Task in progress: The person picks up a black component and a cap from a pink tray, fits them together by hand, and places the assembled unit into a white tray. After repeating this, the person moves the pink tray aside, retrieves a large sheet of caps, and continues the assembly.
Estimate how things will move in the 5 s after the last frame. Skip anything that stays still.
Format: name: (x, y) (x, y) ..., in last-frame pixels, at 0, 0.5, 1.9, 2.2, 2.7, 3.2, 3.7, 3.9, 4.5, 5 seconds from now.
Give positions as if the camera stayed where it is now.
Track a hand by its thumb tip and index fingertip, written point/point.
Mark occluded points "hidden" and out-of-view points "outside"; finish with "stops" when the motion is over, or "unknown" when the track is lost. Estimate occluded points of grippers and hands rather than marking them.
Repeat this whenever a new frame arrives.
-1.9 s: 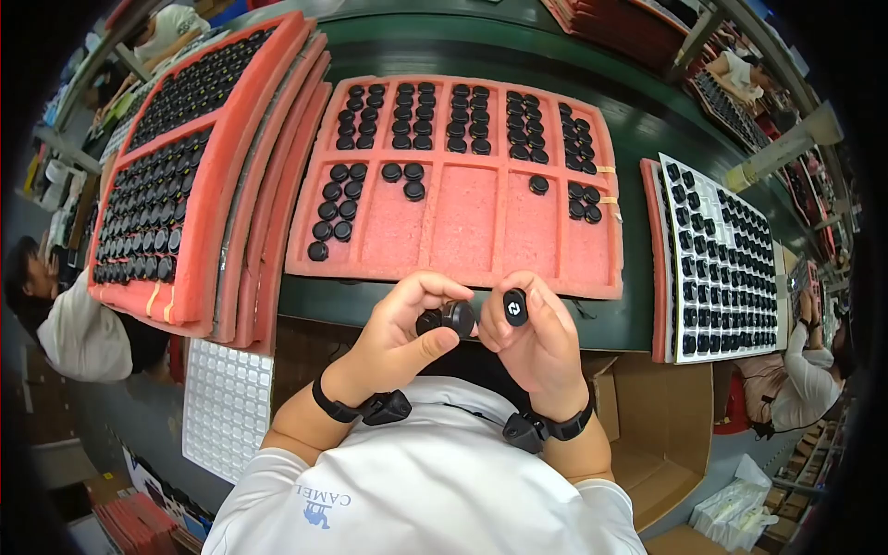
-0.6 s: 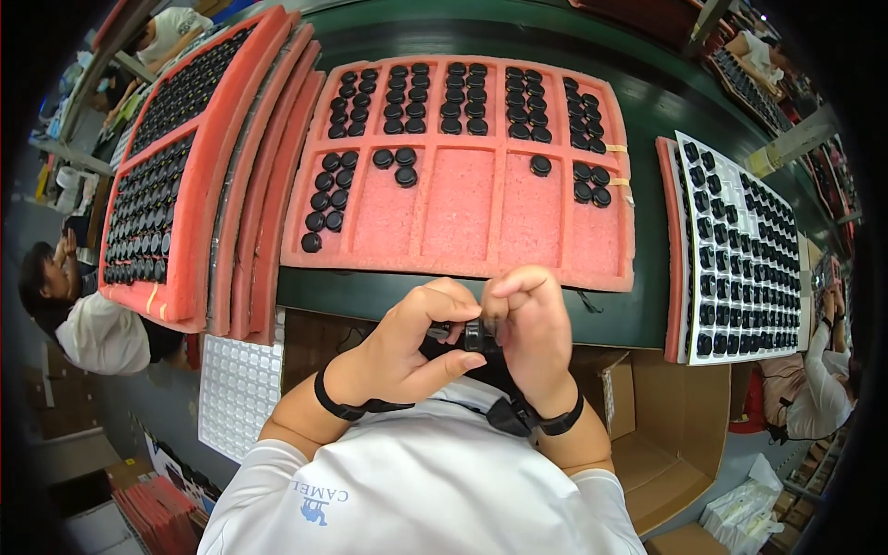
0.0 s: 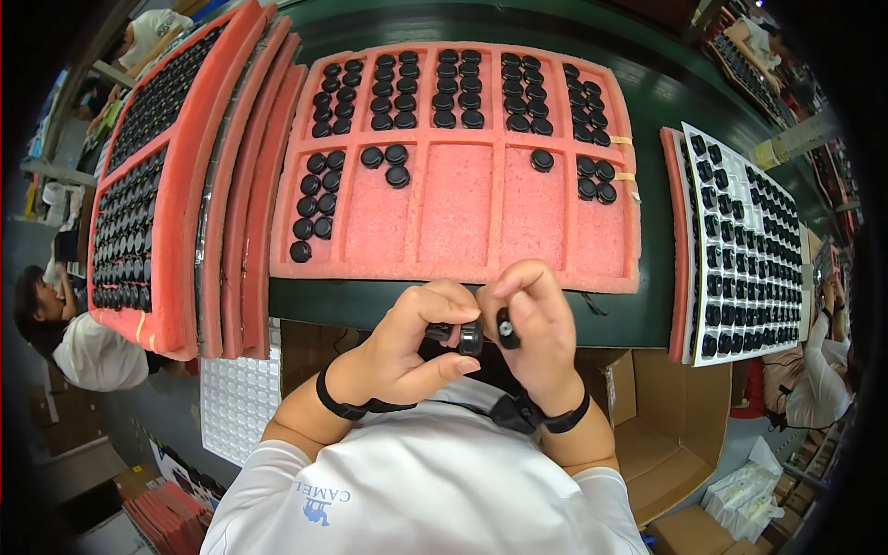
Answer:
round black component: (469, 339) (435, 334) (746, 210) hidden hidden hidden hidden hidden hidden hidden
black oval logo cap: (506, 329) (449, 334) hidden hidden hidden hidden hidden hidden hidden hidden
round black component: (541, 160) (541, 160) (541, 160) (541, 160) (541, 160) (539, 163) (459, 270) (455, 288) (455, 283) (457, 302)
black oval logo cap: (441, 333) (406, 325) (490, 219) (479, 214) (451, 210) (540, 151) (449, 255) (449, 274) (503, 263) (491, 273)
black oval logo cap: hidden hidden hidden hidden (441, 210) (389, 231) (401, 258) (408, 272) (420, 269) (424, 275)
left hand: (478, 367)/(472, 314) (437, 370)/(430, 310) (492, 232)/(503, 210) (483, 231)/(495, 195) (444, 231)/(436, 183) (407, 238)/(415, 224) (430, 272)/(442, 239) (439, 291)/(450, 252) (447, 287)/(451, 251) (456, 308)/(452, 262)
right hand: (501, 313)/(491, 289) (446, 355)/(461, 310) (746, 210)/(751, 206) (735, 194)/(738, 184) (453, 232)/(453, 202) (544, 157)/(549, 144) (454, 269)/(454, 239) (449, 283)/(451, 250) (528, 238)/(490, 248) (492, 257)/(474, 245)

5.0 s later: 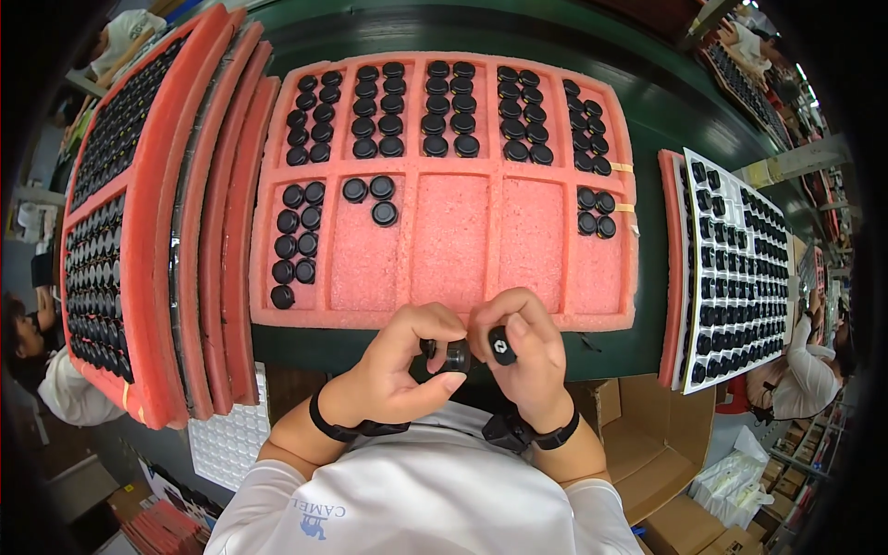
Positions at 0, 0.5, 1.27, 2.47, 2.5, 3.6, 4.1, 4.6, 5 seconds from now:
round black component: (457, 357) (457, 362) (462, 367) (462, 365) (462, 364) (561, 330) (755, 261) (743, 236) hidden
black oval logo cap: (501, 345) (497, 353) (501, 359) (473, 365) (473, 365) hidden hidden hidden hidden
black oval logo cap: (427, 347) (425, 353) hidden (422, 352) (422, 351) (481, 314) (499, 306) (499, 289) (535, 300)
left hand: (462, 379)/(459, 335) (460, 382)/(460, 340) (459, 384)/(461, 344) (455, 386)/(456, 342) (455, 385)/(457, 342) (490, 334)/(513, 310) (498, 309)/(511, 301) (504, 298)/(510, 284) (536, 302)/(534, 275)
right hand: (502, 329)/(482, 313) (490, 333)/(474, 320) (516, 335)/(495, 329) (463, 387)/(471, 349) (462, 387)/(470, 349) (588, 336)/(598, 308) (760, 267)/(767, 265) (748, 238)/(753, 237) (718, 228)/(719, 211)

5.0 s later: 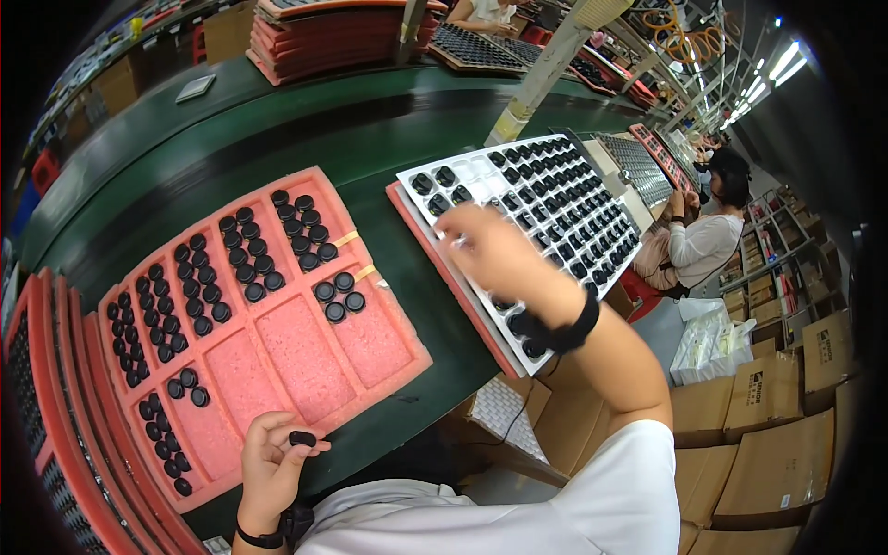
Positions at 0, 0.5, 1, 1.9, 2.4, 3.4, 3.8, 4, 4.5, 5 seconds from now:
round black component: (309, 261) (309, 261) (312, 267) (295, 489) (295, 487) (304, 501) (303, 502) (304, 502) (300, 506) (296, 489)
black oval logo cap: (302, 438) (255, 450) (303, 268) (271, 507) (294, 494) (293, 496) (293, 496) (289, 500) (282, 511) (282, 498)
left hand: (302, 440)/(291, 419) (249, 464)/(237, 427) (231, 494)/(230, 479) (275, 518)/(262, 484) (286, 516)/(260, 487) (298, 524)/(268, 504) (297, 526)/(265, 503) (297, 526)/(267, 501) (293, 531)/(264, 508) (286, 519)/(265, 487)
right hand: (444, 248)/(439, 228) (262, 457)/(260, 440) (299, 280)/(294, 264) (274, 514)/(262, 487) (298, 483)/(287, 474) (286, 485)/(271, 483) (290, 480)/(274, 478) (284, 495)/(271, 489) (290, 497)/(277, 478) (289, 515)/(276, 487)

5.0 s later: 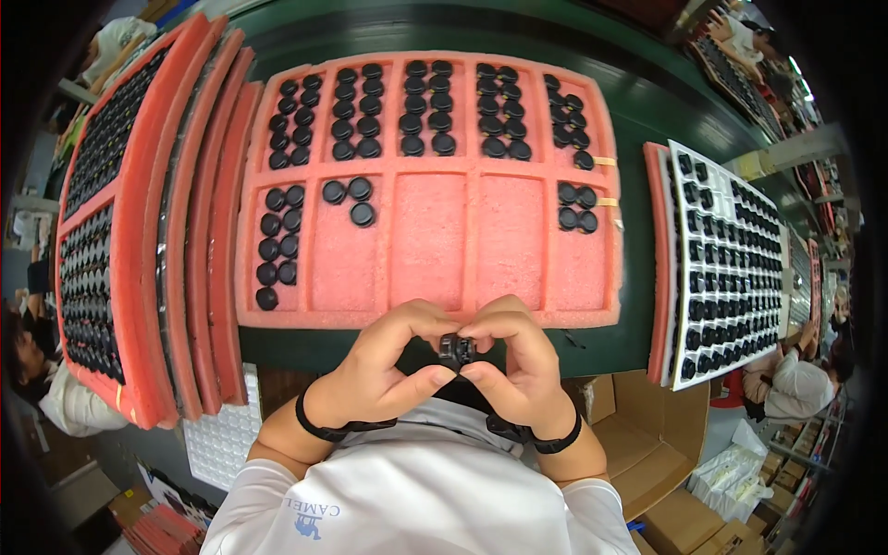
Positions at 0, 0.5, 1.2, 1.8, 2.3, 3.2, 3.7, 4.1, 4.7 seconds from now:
round black component: (451, 350) (705, 299) (728, 200) (736, 194) hidden hidden hidden hidden hidden
left hand: (452, 377)/(456, 328) (480, 339)/(483, 300) (462, 335)/(470, 307) (420, 340)/(430, 312) (396, 277)/(401, 268) (365, 268)/(374, 270) (352, 276)/(365, 279) stops
right hand: (460, 374)/(468, 335) (711, 314)/(720, 299) (728, 202)/(736, 204) (729, 196)/(733, 187) (536, 227)/(534, 201) unknown

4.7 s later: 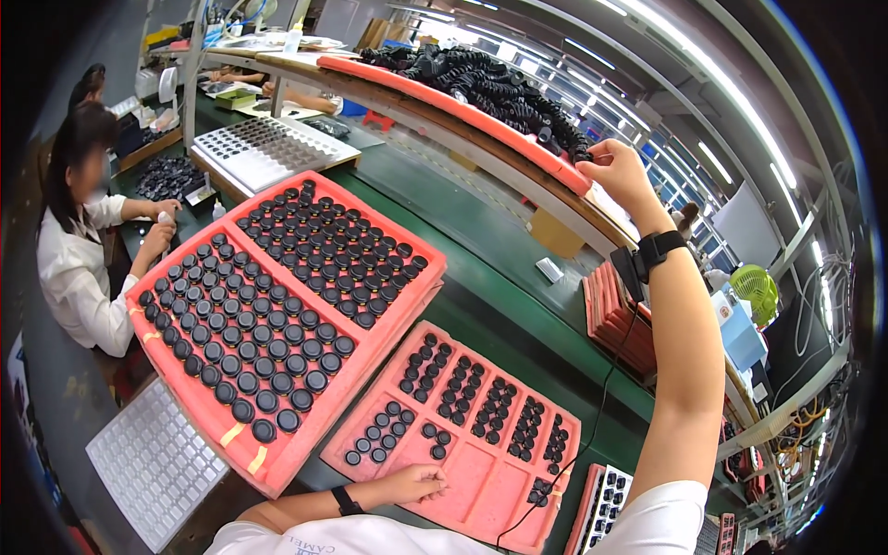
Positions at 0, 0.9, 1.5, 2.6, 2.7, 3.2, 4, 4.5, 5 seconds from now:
black oval logo cap: (583, 155) (579, 161) (445, 463) (412, 508) (418, 509) (412, 511) (409, 506) (401, 493) (409, 490)
black oval logo cap: hidden hidden hidden hidden hidden hidden (434, 511) (439, 472) (429, 463)
left hand: (444, 484)/(445, 489) (443, 487)/(444, 491) (423, 477)/(430, 475) (405, 520)/(411, 499) (406, 520)/(414, 497) (406, 523)/(408, 500) (407, 508)/(418, 499) (398, 502)/(404, 487) (405, 500)/(407, 482)
right hand: (581, 165)/(592, 154) (580, 175)/(588, 161) (439, 485)/(451, 457) (414, 518)/(422, 498) (420, 518)/(427, 498) (419, 519)/(422, 503) (447, 506)/(427, 500) (436, 479)/(444, 470) (420, 490)/(422, 478)

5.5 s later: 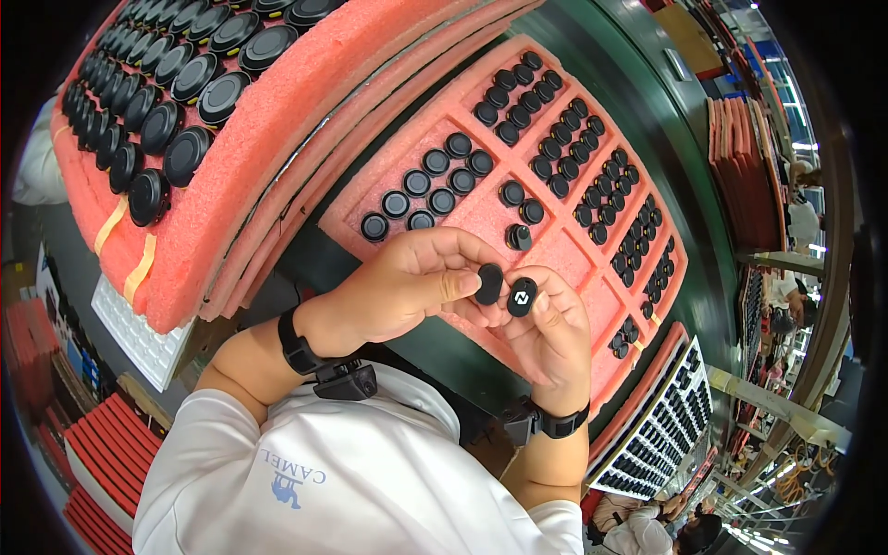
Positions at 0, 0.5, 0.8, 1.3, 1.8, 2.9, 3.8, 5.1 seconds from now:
round black component: (511, 193) (511, 193) (511, 193) (511, 193) (509, 205) (520, 347) (524, 377) (520, 371)
black oval logo cap: (487, 284) (472, 279) (469, 285) (488, 275) hidden (591, 375) (600, 410) hidden
black oval logo cap: (520, 297) (551, 220) (535, 210) (540, 198) stops
left hand: (477, 278)/(497, 266) (470, 298)/(484, 262) (462, 301)/(487, 266) (469, 295)/(479, 247) (437, 307)/(448, 287) (561, 366)/(562, 352) (566, 428)/(596, 386) (564, 420)/(595, 378)
right hand: (546, 292)/(514, 278) (548, 228)/(554, 217) (537, 219)/(546, 208) (499, 285)/(495, 264) (525, 190)/(529, 179) (605, 377)/(588, 353) (618, 400)/(600, 377) (613, 389)/(602, 373)

